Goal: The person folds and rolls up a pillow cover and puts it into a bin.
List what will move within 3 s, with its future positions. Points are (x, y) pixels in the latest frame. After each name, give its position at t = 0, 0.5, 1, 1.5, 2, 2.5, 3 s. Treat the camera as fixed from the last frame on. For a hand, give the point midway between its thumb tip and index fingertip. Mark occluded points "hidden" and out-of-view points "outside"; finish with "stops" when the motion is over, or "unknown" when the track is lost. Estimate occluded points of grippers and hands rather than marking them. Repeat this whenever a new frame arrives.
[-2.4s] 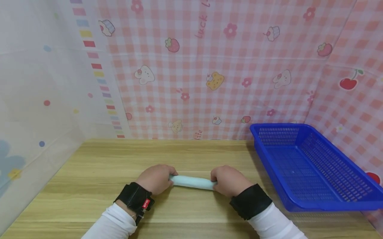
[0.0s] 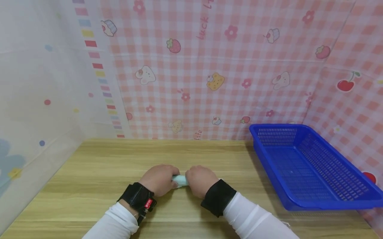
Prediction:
rolled light blue pillow cover: (183, 181) (186, 179) (186, 178) (191, 176) (193, 171) (196, 155) (241, 133)
left hand: (179, 180) (183, 179) (183, 177) (174, 166) (172, 159) stops
right hand: (191, 179) (193, 177) (194, 178) (196, 177) (198, 174) (194, 161) (242, 139)

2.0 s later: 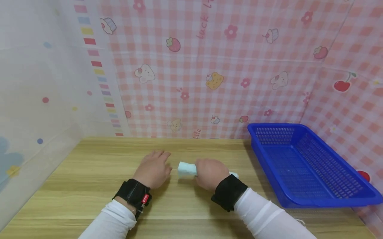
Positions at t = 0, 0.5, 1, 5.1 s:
rolled light blue pillow cover: (191, 170) (195, 154) (240, 132) hidden
right hand: (196, 173) (193, 160) (241, 138) unknown

